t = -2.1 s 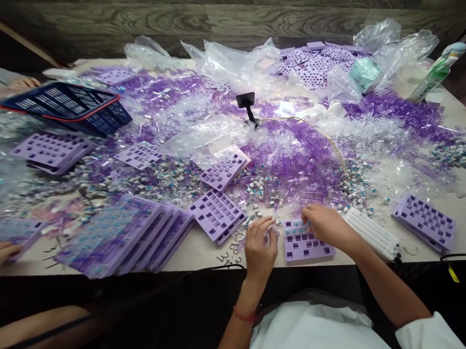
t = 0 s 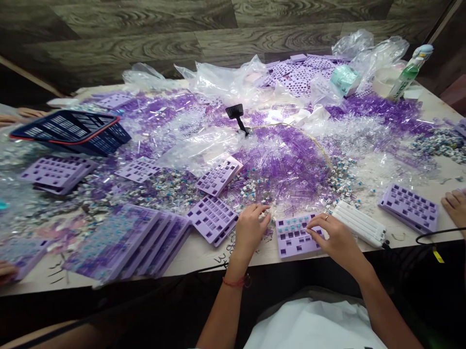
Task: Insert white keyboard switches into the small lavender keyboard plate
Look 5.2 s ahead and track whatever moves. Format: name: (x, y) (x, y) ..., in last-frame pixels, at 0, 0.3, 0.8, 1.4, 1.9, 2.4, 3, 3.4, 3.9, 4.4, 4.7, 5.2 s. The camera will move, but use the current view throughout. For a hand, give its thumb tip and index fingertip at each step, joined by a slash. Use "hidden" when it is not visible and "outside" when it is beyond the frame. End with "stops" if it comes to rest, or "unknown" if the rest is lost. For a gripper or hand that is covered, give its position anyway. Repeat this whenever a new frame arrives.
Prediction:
white keyboard switch: (268, 210) (283, 214) (289, 218) (283, 216) (284, 223) (298, 222) hidden hidden hidden hidden hidden hidden
left hand: (268, 213)/(270, 209) (286, 217)/(284, 213) (295, 221)/(289, 220) (287, 218)/(282, 218) (288, 225)/(281, 221) (300, 226)/(298, 220) stops
right hand: (310, 229)/(308, 232) (301, 228)/(298, 224) (298, 225)/(293, 218) (309, 226)/(304, 224) (308, 225)/(303, 224) (306, 223)/(302, 220) (309, 223)/(303, 221) (309, 224)/(303, 223) (314, 221)/(309, 220) (308, 223)/(303, 221) (308, 223)/(303, 223) (308, 224)/(304, 226)

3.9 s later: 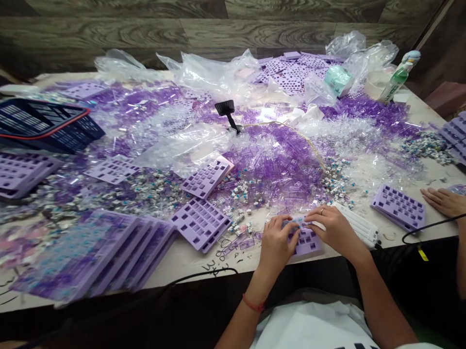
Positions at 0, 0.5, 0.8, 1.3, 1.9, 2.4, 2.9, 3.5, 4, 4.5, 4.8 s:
small lavender keyboard plate: (299, 238) (299, 238) (299, 238) (299, 238) (293, 234) (290, 234) (297, 239) (299, 236) (300, 239) (299, 237) (304, 240)
left hand: (296, 229)/(298, 226) (294, 231)/(294, 226) (294, 231)/(295, 226) (295, 231)/(296, 226) (290, 227)/(295, 223) (292, 228)/(295, 225) (296, 229)/(295, 215) (296, 227)/(285, 226) (297, 230)/(285, 227) (299, 230)/(290, 225) (300, 234)/(287, 231)
right hand: (309, 224)/(304, 223) (303, 226)/(298, 225) (302, 226)/(298, 226) (303, 227)/(299, 229) (297, 232)/(292, 230) (302, 239)/(293, 227) (301, 223)/(300, 225) (300, 223)/(291, 213) (298, 226)/(290, 216) (299, 225)/(293, 217) (302, 225)/(302, 211)

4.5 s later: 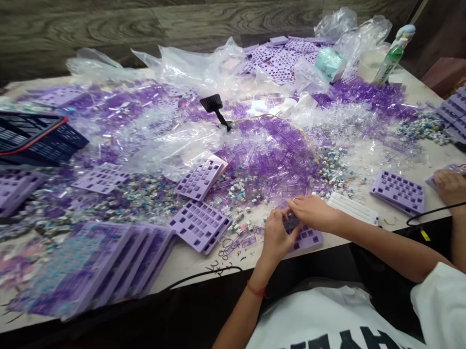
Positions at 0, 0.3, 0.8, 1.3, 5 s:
small lavender keyboard plate: (299, 231) (301, 233) (298, 233) (295, 233) (287, 238)
left hand: (299, 223)/(289, 219) (300, 228)/(287, 226) (296, 230)/(276, 207) (295, 226)/(277, 218) unknown
right hand: (299, 218)/(292, 211) (301, 218)/(300, 204) (299, 229)/(302, 218) (296, 229)/(301, 220) (289, 235)/(284, 219)

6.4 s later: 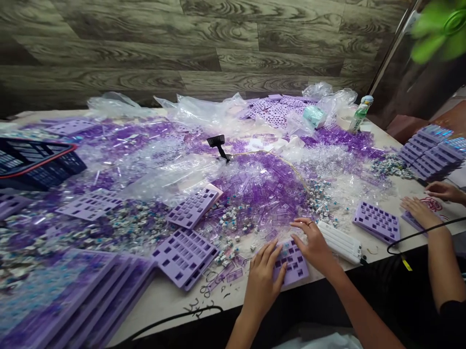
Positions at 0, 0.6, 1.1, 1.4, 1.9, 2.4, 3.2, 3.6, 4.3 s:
white keyboard switch: hidden hidden (254, 234) (255, 228) (255, 227) (291, 240) (291, 243) (283, 245) hidden
left hand: (281, 263)/(283, 246) (275, 261)/(278, 248) (254, 240)/(258, 230) (254, 234)/(257, 226) (257, 232)/(259, 224) (292, 248)/(292, 242) (289, 251)/(288, 238) (284, 250)/(285, 239) (285, 255)/(291, 245)
right hand: (295, 233)/(289, 223) (285, 212)/(278, 206) (289, 235)/(280, 233) (287, 235)/(283, 229) (299, 233)/(296, 226) (297, 244)/(295, 239) (296, 247)/(291, 246) (298, 248)/(292, 247) (295, 250)/(288, 251)

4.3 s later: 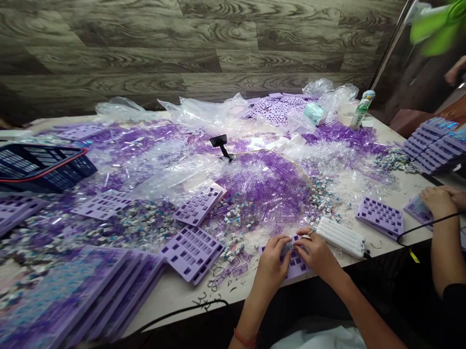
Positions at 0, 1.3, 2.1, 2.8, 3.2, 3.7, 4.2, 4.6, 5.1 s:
left hand: (289, 250)/(294, 241) (289, 249)/(293, 245) (292, 248)/(292, 244) (295, 245)/(297, 246) (293, 246)/(296, 237) (289, 250)/(296, 241) (288, 251)/(296, 242) (290, 258)/(299, 244) (289, 262)/(298, 246)
right hand: (298, 245)/(292, 246) (297, 248)/(293, 246) (312, 237)/(307, 229) (307, 239)/(303, 233) (303, 242)/(298, 237) (301, 246)/(293, 242) (301, 247)/(290, 245) (303, 244)/(292, 246) (302, 243)/(298, 249)

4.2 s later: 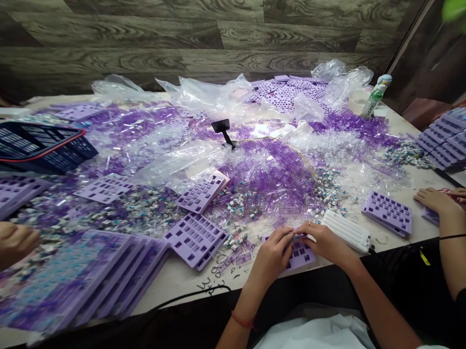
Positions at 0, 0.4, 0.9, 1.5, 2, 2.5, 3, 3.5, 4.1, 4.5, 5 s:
white keyboard switch: hidden hidden hidden hidden hidden hidden hidden hidden (243, 223) (303, 227) (300, 229)
left hand: (291, 242)/(299, 234) (292, 249)/(301, 235) (290, 253)/(301, 237) (299, 252)/(301, 233) (298, 252)/(304, 231) (295, 247)/(298, 235) (293, 250)/(297, 236) (261, 235)/(265, 228) (244, 226)/(246, 225) (300, 230)/(301, 225) (298, 234)/(301, 225)
right hand: (304, 239)/(293, 236) (306, 235)/(294, 238) (304, 235)/(300, 240) (296, 235)/(295, 242) (301, 254)/(286, 237) (304, 233)/(298, 229) (299, 233)/(293, 226) (302, 237)/(295, 235) (309, 244)/(306, 246) (307, 231)/(302, 227) (308, 233)/(301, 231)

